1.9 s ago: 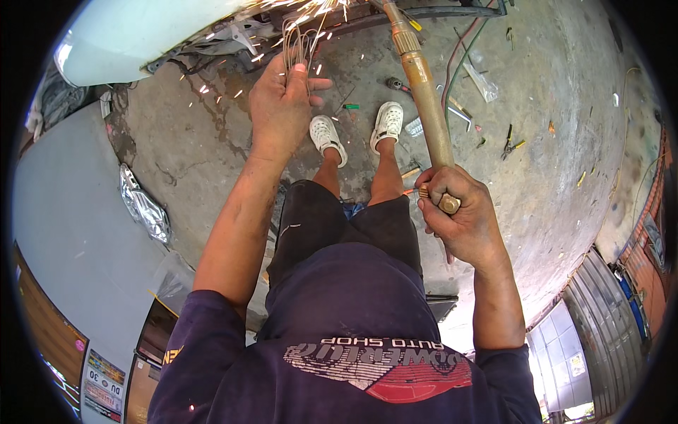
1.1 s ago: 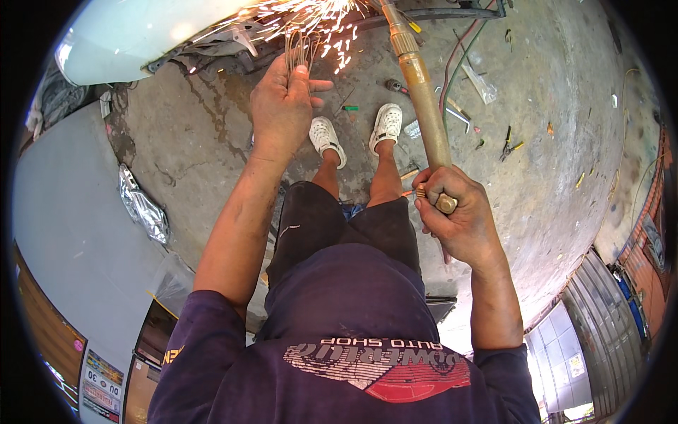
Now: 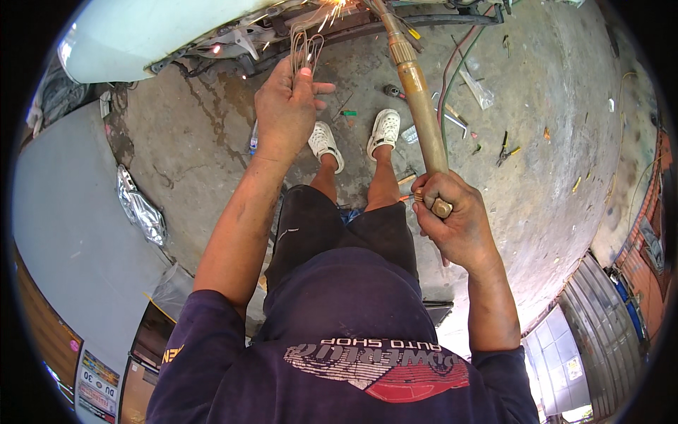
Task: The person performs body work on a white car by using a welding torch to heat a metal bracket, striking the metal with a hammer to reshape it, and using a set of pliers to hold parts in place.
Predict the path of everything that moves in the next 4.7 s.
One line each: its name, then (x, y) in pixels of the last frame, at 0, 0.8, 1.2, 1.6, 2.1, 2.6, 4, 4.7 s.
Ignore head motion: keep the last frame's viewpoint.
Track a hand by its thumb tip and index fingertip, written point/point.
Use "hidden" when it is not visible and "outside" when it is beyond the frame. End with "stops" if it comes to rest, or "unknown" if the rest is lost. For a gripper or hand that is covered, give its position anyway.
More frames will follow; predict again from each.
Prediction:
bent filler wire bundle: (305, 51) (308, 49) (310, 49) (311, 47) (313, 45) (315, 46) (321, 42) (323, 40)
left hand: (305, 69)/(313, 59) (310, 65)/(317, 55) (310, 66)/(318, 55) (312, 63)/(318, 53) (313, 61)/(320, 52) (316, 63)/(322, 54) (322, 60)/(329, 54) (323, 59)/(330, 52)
right hand: (420, 203)/(434, 206) (418, 207)/(423, 195) (418, 208)/(424, 198) (418, 207)/(426, 199) stops

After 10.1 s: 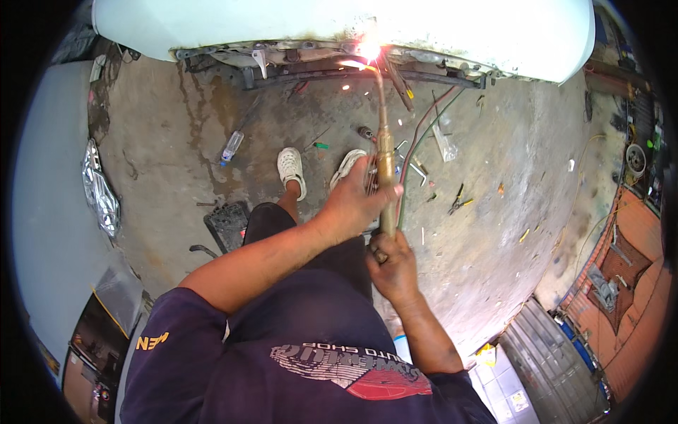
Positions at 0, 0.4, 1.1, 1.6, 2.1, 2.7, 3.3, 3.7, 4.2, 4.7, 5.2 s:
brass welding torch: (387, 170) (391, 165) (391, 159) stops
bent filler wire bundle: (371, 175) (377, 174) (378, 168) stops
left hand: (393, 186)/(376, 159) (404, 190)/(383, 160) (403, 183)/(387, 163) (404, 182)/(386, 163) (404, 183)/(386, 164) (405, 182)/(387, 164) (404, 182)/(386, 164) (404, 182)/(386, 162) (404, 180)/(387, 162) (406, 182)/(389, 168) (406, 182)/(389, 168)
right hand: (371, 252)/(374, 243) (368, 245)/(370, 234) (366, 237)/(369, 227) (367, 236)/(370, 225) (370, 235)/(371, 225) stops

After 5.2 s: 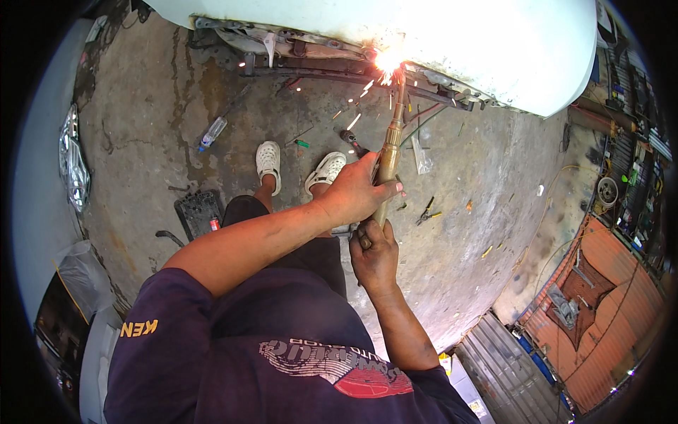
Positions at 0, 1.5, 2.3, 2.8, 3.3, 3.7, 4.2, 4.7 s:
brass welding torch: (388, 162) (370, 157) (416, 214) (422, 247) (396, 238) (379, 221) (359, 223) (353, 228)
bent filler wire bundle: (375, 171) hidden (193, 189) (178, 141) (253, 129) (279, 103) (293, 103) hidden
left hand: (399, 188)/(383, 174) (296, 192)/(284, 165) (208, 207)/(197, 194) (179, 160)/(177, 138) (244, 149)/(255, 130) (266, 120)/(277, 110) (278, 121)/(296, 110) (315, 57)/(316, 35)
right hand: (357, 236)/(361, 229) (411, 225)/(411, 216) (389, 255)/(391, 250) (372, 257)/(401, 245) (359, 246)/(373, 247) (358, 235)/(352, 235) (340, 239)/(337, 240) (328, 221)/(331, 224)

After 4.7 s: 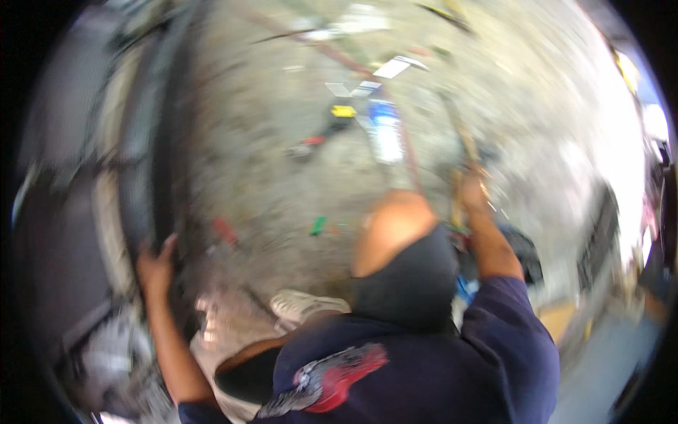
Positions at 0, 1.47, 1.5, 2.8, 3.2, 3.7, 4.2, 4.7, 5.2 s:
wooden-handled body hammer: (457, 198) (434, 148) (451, 138) hidden hidden hidden hidden hidden hidden
left hand: (158, 249)/(138, 250) (181, 222)/(170, 236) (181, 215)/(171, 227) (175, 231)/(161, 227) (150, 286)/(133, 266) (126, 416)/(96, 377) unknown
right hand: (453, 174)/(458, 169) (424, 146)/(433, 137) (427, 142)/(440, 130) unknown

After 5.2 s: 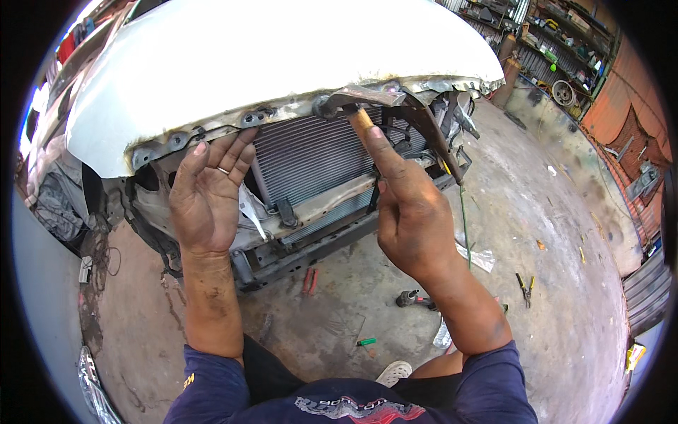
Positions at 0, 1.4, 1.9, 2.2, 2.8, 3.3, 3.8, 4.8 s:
wooden-handled body hammer: (363, 124) (298, 156) (299, 203) (297, 242) (280, 245) (286, 214) (260, 194) (309, 154)
left hand: (193, 149)/(213, 148) (173, 130)/(210, 132) (144, 140)/(178, 139) (132, 154)/(154, 151) (140, 151)/(162, 163) (136, 155)/(154, 161) (137, 158)/(154, 158) (140, 152)/(166, 168)
right hand: (394, 193)/(377, 134) (328, 208)/(303, 163) (321, 234)/(307, 198) (336, 252)/(322, 238) (319, 227)/(297, 217) (342, 219)/(310, 202) (312, 216)/(283, 198) (287, 206)/(286, 170)

